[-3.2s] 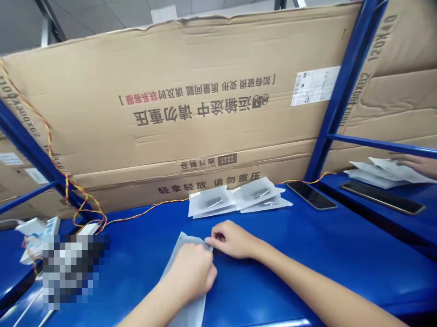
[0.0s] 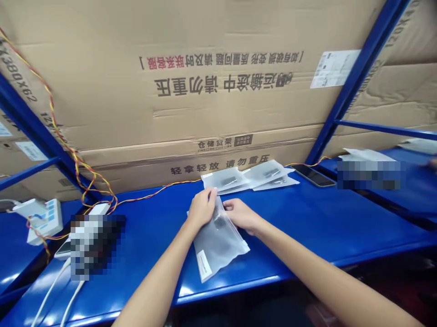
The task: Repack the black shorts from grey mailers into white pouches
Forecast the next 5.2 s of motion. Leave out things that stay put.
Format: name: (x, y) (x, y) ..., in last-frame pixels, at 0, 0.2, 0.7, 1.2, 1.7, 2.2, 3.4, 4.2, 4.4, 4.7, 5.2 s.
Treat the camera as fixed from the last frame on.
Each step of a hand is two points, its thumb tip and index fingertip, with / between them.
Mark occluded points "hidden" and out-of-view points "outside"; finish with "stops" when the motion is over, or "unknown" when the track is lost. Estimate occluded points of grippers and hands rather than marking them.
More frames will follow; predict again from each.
frosted white zip pouch: (218, 242) (218, 235) (181, 246) (156, 238) stops
black shorts: (222, 223) (236, 210) (254, 232) (255, 227) (285, 231) (240, 235) (253, 247) (256, 255) (252, 252) (252, 253) (245, 241)
left hand: (215, 190)/(217, 201) (214, 195)/(210, 210) (186, 208)/(182, 207) (227, 235)/(230, 235) (267, 241)/(277, 233) (208, 245)/(216, 223) (235, 301)/(230, 306) (226, 202)/(225, 210) (224, 198)/(219, 206) (226, 206)/(220, 206) (225, 199)/(217, 203)
right hand: (212, 215)/(220, 215) (238, 206)/(242, 208) (267, 234)/(273, 226) (247, 229)/(245, 231) (324, 218)/(323, 219) (268, 221)/(260, 214) (332, 275)/(330, 276) (276, 197)/(274, 203) (261, 190)/(264, 198) (264, 199)/(263, 198) (265, 191)/(264, 190)

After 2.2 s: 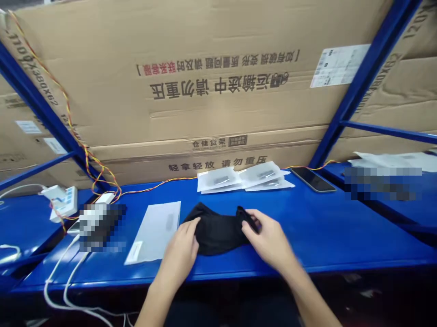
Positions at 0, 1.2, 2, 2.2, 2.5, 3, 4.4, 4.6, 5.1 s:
black shorts: (220, 231) (227, 243) (230, 250) (231, 248) (231, 249) (226, 237) (226, 238) (225, 235) (226, 233)
left hand: (191, 237)/(201, 218) (199, 284)/(195, 289) (209, 200)/(208, 207) (211, 196)/(207, 203) (213, 204)/(209, 203) (212, 197)/(205, 200) (194, 219)/(196, 225) (194, 219)/(197, 220) (251, 273)/(243, 235)
right hand: (247, 221)/(242, 214) (295, 276)/(296, 277) (259, 199)/(258, 205) (249, 191)/(252, 199) (252, 200)/(252, 199) (252, 192)/(253, 191) (274, 222)/(270, 218) (269, 221)/(266, 216) (267, 214)/(270, 220)

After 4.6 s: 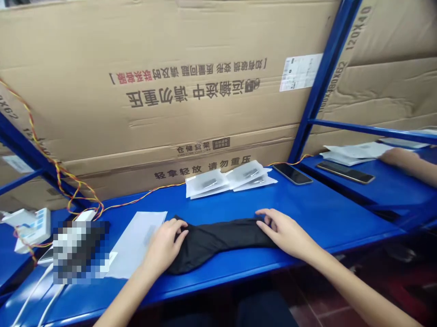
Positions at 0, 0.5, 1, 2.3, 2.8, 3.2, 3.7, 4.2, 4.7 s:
frosted white zip pouch: (135, 243) (135, 243) (135, 243) (135, 243) (137, 239) (150, 241) (191, 235) (212, 223) (193, 226)
black shorts: (217, 241) (218, 238) (219, 236) (219, 237) (219, 240) (226, 264) (277, 234) (202, 252) (192, 254)
left hand: (184, 228)/(188, 229) (245, 276)/(235, 238) (241, 302)/(239, 255) (204, 274)/(209, 256) (156, 244)/(152, 239) (134, 267)/(161, 243) (168, 255)/(193, 226) (197, 254)/(209, 238) (180, 259)/(196, 221)
right hand: (257, 220)/(254, 215) (255, 213)/(259, 218) (252, 199)/(251, 189) (205, 256)/(198, 247) (205, 282)/(205, 234) (240, 277)/(215, 261) (255, 242)/(269, 222) (219, 249)/(197, 244) (196, 253)/(185, 252)

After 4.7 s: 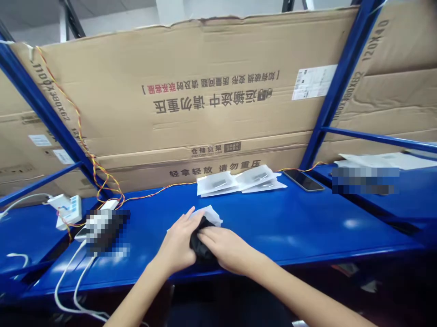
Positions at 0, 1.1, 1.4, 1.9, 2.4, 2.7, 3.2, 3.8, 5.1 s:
frosted white zip pouch: (204, 219) (196, 217) (193, 222) (197, 222) (202, 224) (203, 223) (201, 225) (201, 231) (176, 191)
black shorts: (203, 242) (202, 232) (202, 230) (210, 228) (214, 228) (214, 223) (215, 224) hidden hidden
left hand: (192, 245)/(207, 214) (191, 232)/(208, 216) (188, 239)/(205, 222) (194, 243)/(210, 232) (197, 245)/(202, 239) (191, 247)/(199, 244) (186, 257)/(195, 254) (170, 257)/(181, 255) (200, 191)/(204, 193)

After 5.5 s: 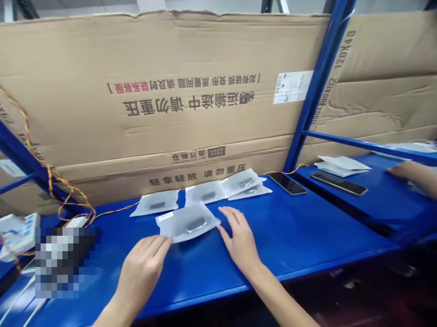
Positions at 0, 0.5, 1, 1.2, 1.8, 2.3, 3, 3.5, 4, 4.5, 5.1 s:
frosted white zip pouch: (189, 223) (167, 243) (156, 257) (163, 255) (193, 247) (194, 243) (196, 256) (191, 245) (185, 247) (145, 253) (123, 251)
left hand: (164, 244)/(174, 240) (138, 269)/(147, 262) (197, 253)/(202, 250) (196, 251)/(199, 251) (165, 275)/(169, 274) (190, 260)/(187, 267) (213, 277)/(218, 290) (176, 222)/(171, 232) (165, 218)/(164, 222) (138, 231)/(137, 225) (195, 248)/(197, 238)
right hand: (221, 224)/(216, 215) (207, 237)/(200, 239) (205, 251)/(197, 252) (210, 246)/(201, 249) (234, 244)/(227, 247) (233, 243)/(229, 246) (205, 247)/(209, 246) (190, 230)/(199, 235) unknown

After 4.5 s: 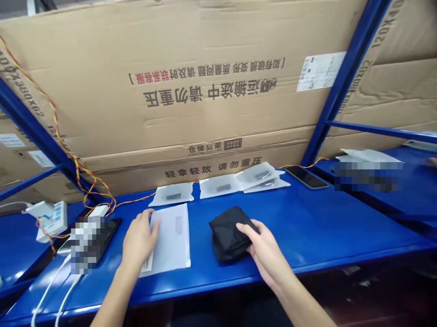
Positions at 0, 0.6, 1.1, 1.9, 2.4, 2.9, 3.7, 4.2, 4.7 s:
frosted white zip pouch: (166, 239) (146, 235) stops
black shorts: (232, 234) (232, 235) (233, 237) (236, 235) (226, 230) (227, 234) (226, 235) (224, 236) (233, 249)
left hand: (158, 218)/(156, 213) (216, 235)/(217, 226) (218, 238)/(216, 226) (207, 242)/(213, 232) (175, 241)/(184, 231) (191, 236)/(191, 239) (173, 270)/(190, 256) (208, 263)/(207, 273) (203, 241)/(208, 239)
right hand: (239, 222)/(241, 218) (232, 234)/(233, 239) (238, 231)/(237, 233) (252, 225)/(250, 219) (272, 212)/(265, 207) (263, 212)/(259, 212) (284, 245)/(287, 250) (267, 247)/(272, 256) (265, 232)/(257, 228)

